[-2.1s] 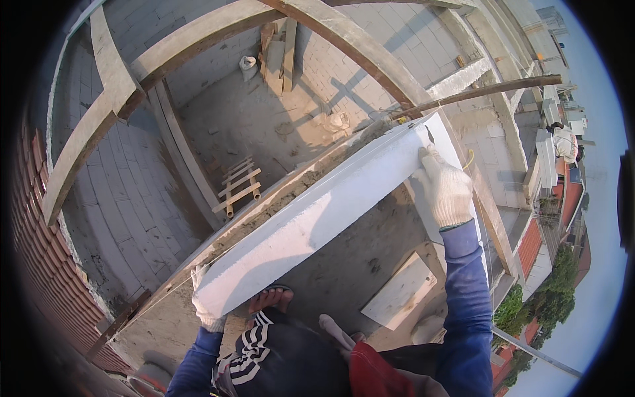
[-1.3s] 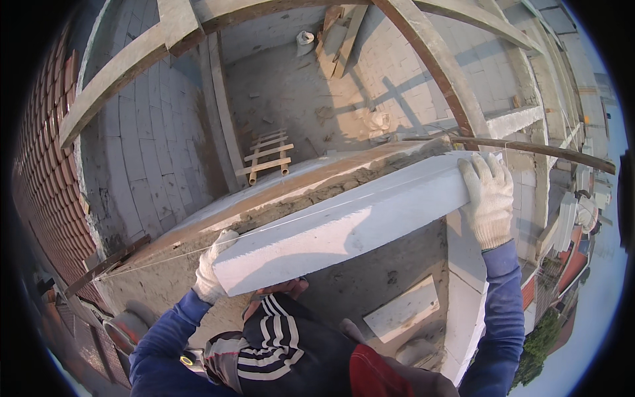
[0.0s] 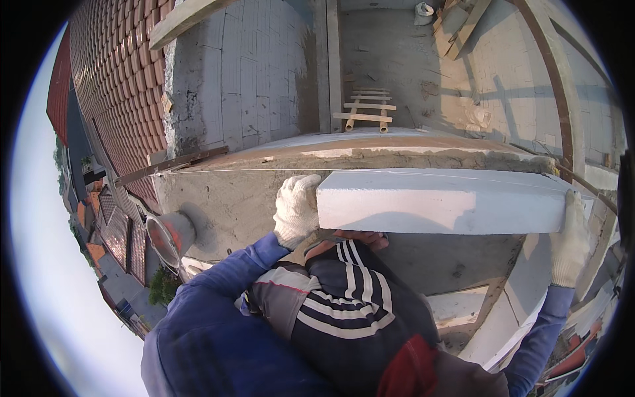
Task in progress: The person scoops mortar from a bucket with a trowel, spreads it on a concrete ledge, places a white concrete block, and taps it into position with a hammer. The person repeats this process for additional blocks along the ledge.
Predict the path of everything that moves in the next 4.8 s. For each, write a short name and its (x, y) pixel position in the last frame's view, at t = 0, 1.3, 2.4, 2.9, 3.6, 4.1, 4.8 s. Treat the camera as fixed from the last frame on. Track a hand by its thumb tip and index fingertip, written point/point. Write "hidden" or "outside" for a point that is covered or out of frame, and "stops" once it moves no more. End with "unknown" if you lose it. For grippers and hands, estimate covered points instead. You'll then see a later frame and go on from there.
white concrete block: (446, 203) (519, 218) stops
left hand: (332, 207)/(318, 180) (473, 179)/(518, 173) (528, 181)/(555, 176) (556, 222)/(566, 236) unknown
right hand: (563, 231)/(574, 193) outside (230, 300)/(230, 299) (204, 339)/(195, 334) (210, 326)/(195, 327) (218, 328)/(207, 333) (327, 360)/(326, 366)

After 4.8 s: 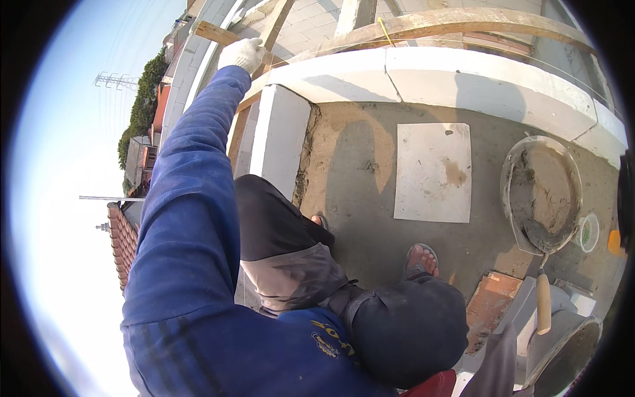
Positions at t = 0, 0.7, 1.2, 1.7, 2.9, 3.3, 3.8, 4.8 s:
white concrete block: (275, 154) (275, 154) (275, 154) (275, 154) (271, 152) (267, 150) (265, 151) (282, 177)
red-handled hammer: hidden hidden hidden (325, 227) (279, 264) (279, 266) (277, 267) (350, 65)
left hand: (261, 50)/(257, 45) (260, 167)/(248, 154) (272, 222)/(252, 198) (273, 208)/(258, 182) (272, 208)/(259, 179) (271, 210)/(259, 181) (270, 209)/(259, 179) (297, 247)/(268, 244)
right hand: (514, 361)/(526, 367) (547, 257)/(565, 252) (530, 148)/(543, 128) (345, 227)/(352, 217) (302, 285)/(308, 278) (306, 285)/(311, 276) (304, 287)/(310, 279) (313, 109)/(339, 105)

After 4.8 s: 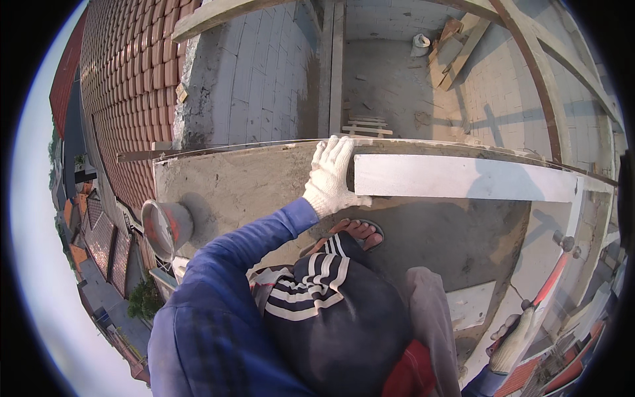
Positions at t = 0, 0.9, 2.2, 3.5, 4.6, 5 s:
white concrete block: (471, 179) (459, 169) (465, 206) (470, 195) (451, 148) (440, 130)
red-handled hammer: (549, 282) (600, 240) (581, 234) (489, 260) (569, 230) (567, 213)
left hand: (367, 196)/(350, 140) (361, 192)/(365, 161) (368, 191)/(371, 164) (365, 203)/(337, 158) (359, 182)/(360, 154) (347, 172)/(350, 153)
right hand: (533, 309)/(526, 305) (571, 276)/(568, 270) (563, 262)/(553, 268) (478, 294)/(478, 292) (550, 264)/(547, 264) (541, 252)/(551, 243)

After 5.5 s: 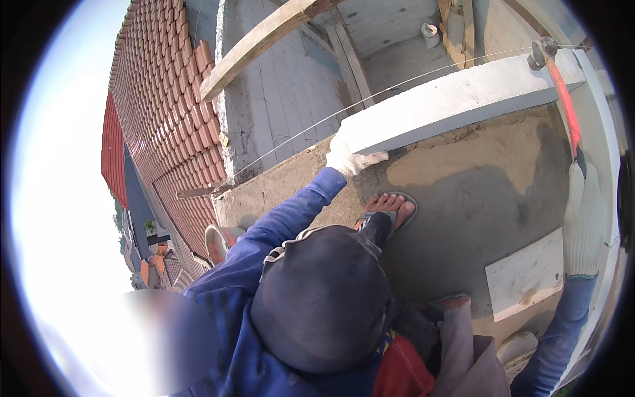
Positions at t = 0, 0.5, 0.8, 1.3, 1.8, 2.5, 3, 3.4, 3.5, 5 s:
white concrete block: (461, 99) (477, 99) (472, 96) (460, 95) (492, 75) (508, 80) (502, 83) (507, 76) (508, 75) (451, 130)
red-handled hammer: (566, 102) (409, 136) (392, 141) (449, 109) (593, 83) (599, 108) (591, 99) (580, 91) (580, 95) (339, 189)
left hand: (383, 157)/(377, 128) (387, 146)/(383, 121) (385, 155)/(379, 122) (379, 147)/(359, 121) (489, 129)/(500, 75) (495, 106)/(519, 80) (493, 104)/(515, 77) (495, 105)/(516, 73) (496, 104)/(516, 73) (507, 110)/(531, 88)
right hand: (576, 172)/(576, 167) (443, 184)/(462, 183) (430, 183)/(448, 180) (489, 171)/(505, 170) (592, 138)/(593, 153) unknown

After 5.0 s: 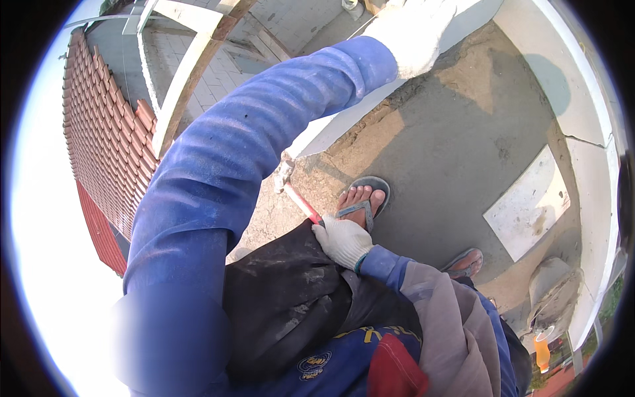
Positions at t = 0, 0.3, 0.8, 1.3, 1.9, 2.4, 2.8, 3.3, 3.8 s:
white concrete block: (382, 94) (412, 37) (411, 28) (413, 28) (414, 27) (411, 33) (383, 56) (422, 63) (425, 72)
red-handled hammer: (302, 202) (298, 203) (304, 194) (311, 193) (387, 206) outside outside (527, 13) (531, 17)
left hand: (425, 46)/(439, 11) (412, 44)/(432, 3) (407, 46)/(425, 3) (411, 48)/(429, 5) (415, 44)/(431, 3) (430, 39)/(442, 5) (427, 34)/(433, 5) (334, 193)/(332, 189) (342, 159)/(298, 135)
right hand: (313, 229)/(327, 228) (310, 226)/(322, 225) (314, 226)/(326, 218) (321, 222)/(333, 217) (405, 241)/(409, 235) (549, 47)/(542, 62) (517, 26)/(521, 48) (542, 41)/(543, 59) (542, 48)/(543, 64)

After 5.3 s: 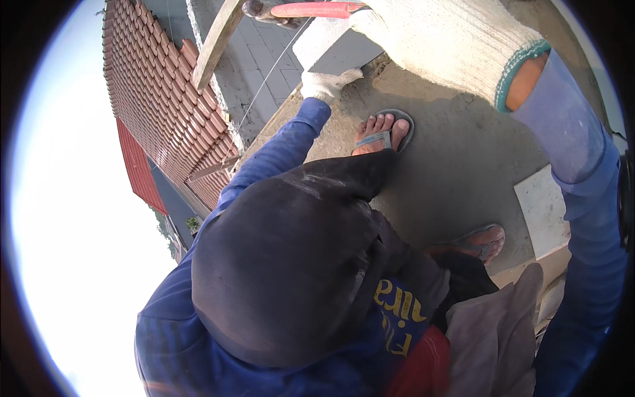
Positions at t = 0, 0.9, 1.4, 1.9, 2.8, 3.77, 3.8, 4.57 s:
white concrete block: (342, 45) outside outside outside outside outside outside (450, 9)
red-handled hammer: (313, 10) (319, 32) (311, 38) (342, 10) hidden outside outside (350, 38)
left hand: (404, 135)/(387, 116) (360, 78)/(341, 62) (368, 78)/(346, 58) (360, 84)/(344, 69) (356, 84)/(334, 72) (426, 3)/outside (427, 3)/outside outside
right hand: (382, 34)/(392, 24) (355, 40)/(372, 29) (357, 47)/(373, 37) (396, 33)/(422, 28) unknown

